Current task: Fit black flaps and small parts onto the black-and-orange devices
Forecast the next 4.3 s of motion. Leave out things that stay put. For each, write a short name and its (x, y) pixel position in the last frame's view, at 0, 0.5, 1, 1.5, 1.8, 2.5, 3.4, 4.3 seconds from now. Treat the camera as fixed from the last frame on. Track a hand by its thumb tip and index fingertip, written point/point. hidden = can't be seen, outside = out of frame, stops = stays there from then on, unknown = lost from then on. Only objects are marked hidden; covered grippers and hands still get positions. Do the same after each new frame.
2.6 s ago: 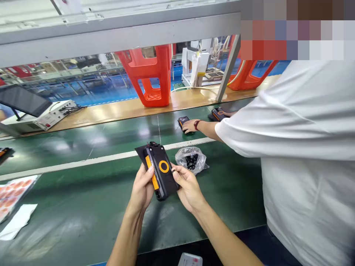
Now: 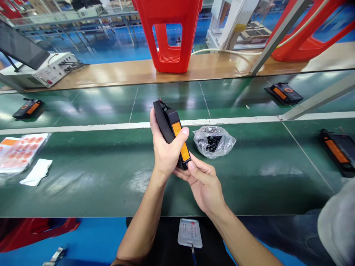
black-and-orange device with black flap: (174, 135) (174, 131) (163, 132) (158, 139) (159, 139) (152, 134) (177, 125) (183, 124)
small round compass: (189, 163) hidden hidden hidden hidden (167, 170) hidden hidden
right hand: (187, 160)/(181, 150) (183, 155)/(180, 147) (172, 166)/(176, 132) (160, 181)/(171, 138) (160, 177)/(168, 144) (150, 174)/(173, 131) (187, 146)/(167, 134) unknown

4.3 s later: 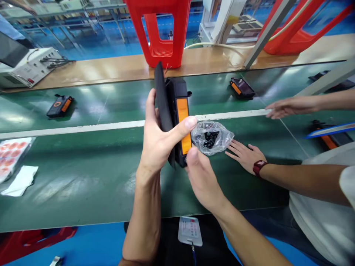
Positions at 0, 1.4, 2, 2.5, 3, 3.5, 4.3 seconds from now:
black-and-orange device with black flap: (177, 120) (157, 134) (160, 134) (159, 136) (168, 139) (167, 139) (156, 140)
small round compass: hidden (167, 167) (172, 166) (178, 170) hidden hidden hidden
left hand: (195, 119)/(171, 94) (140, 112)/(171, 106) (152, 112)/(169, 110) (157, 119)/(168, 115) (187, 145)/(177, 122) (194, 151)/(182, 116) (168, 147)/(167, 147)

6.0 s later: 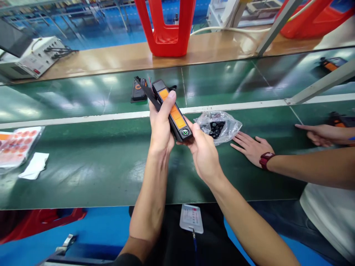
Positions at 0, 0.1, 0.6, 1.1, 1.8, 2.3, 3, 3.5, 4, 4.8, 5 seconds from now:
black-and-orange device with black flap: (171, 112) (170, 112) (170, 115) (171, 112) (223, 76) (237, 78) outside outside outside hidden hidden
black-and-orange device with black flap: (139, 91) (139, 91) (139, 91) (139, 91) (139, 91) (139, 91) hidden hidden hidden (172, 125) (153, 131)
small round compass: (185, 133) (183, 132) (183, 134) (187, 134) (231, 89) (251, 85) hidden hidden hidden hidden hidden
left hand: (174, 88)/(167, 94) (171, 89)/(169, 98) (170, 90)/(170, 98) (175, 89)/(173, 92) (242, 37)/(244, 53) (263, 30)/(254, 53) unknown
right hand: (194, 122)/(180, 113) (190, 127)/(181, 113) (188, 134)/(181, 115) (185, 138)/(185, 112) (235, 137)/(237, 124) (203, 166)/(197, 169) (202, 166)/(195, 170) (202, 166)/(196, 169) (214, 164)/(218, 154) (232, 148)/(224, 144) (229, 130)/(221, 130)

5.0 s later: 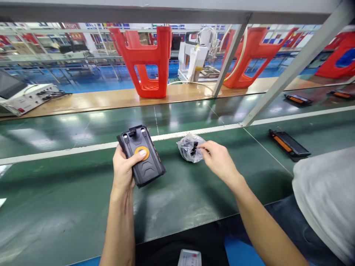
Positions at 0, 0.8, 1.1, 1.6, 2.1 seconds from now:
black-and-orange device with black flap: (141, 155) (153, 157) (154, 157) (159, 158) (165, 162)
left hand: (149, 150)/(138, 140) (156, 150)/(144, 140) (158, 152)/(147, 143) (162, 153)/(144, 135) (165, 149)/(149, 130)
right hand: (202, 147)/(197, 148) (195, 150)/(196, 151) (193, 154)/(197, 154) (189, 162)/(191, 165) (183, 167)/(182, 170)

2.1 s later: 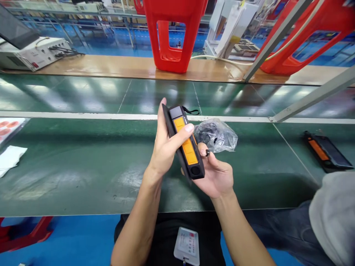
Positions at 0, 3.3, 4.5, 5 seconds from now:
black-and-orange device with black flap: (185, 143) (172, 141) (175, 141) (171, 141)
small round compass: (207, 152) (186, 163) (188, 163) (185, 162)
left hand: (193, 126)/(173, 101) (179, 130)/(158, 109) (183, 131)/(160, 108) unknown
right hand: (208, 152)/(205, 155) (186, 166)/(187, 163) (189, 160)/(188, 156) (184, 161)/(180, 148)

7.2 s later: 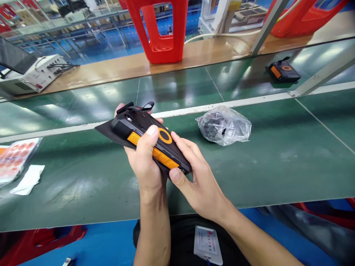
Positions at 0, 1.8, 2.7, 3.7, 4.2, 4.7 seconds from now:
black-and-orange device with black flap: (152, 142) (151, 144) (181, 132) (200, 123) (185, 131) (176, 136)
small round compass: hidden (179, 166) hidden (201, 163) (191, 173) (186, 173)
left hand: (155, 127)/(127, 104) (156, 139)/(135, 115) (197, 142)/(177, 116) (223, 172)/(185, 120) (206, 180)/(183, 125) (202, 178)/(192, 142)
right hand: (166, 172)/(173, 132) (163, 168)/(166, 137) (191, 126)/(171, 125) (213, 124)/(175, 122) (199, 225)/(180, 116) (168, 194)/(189, 115)

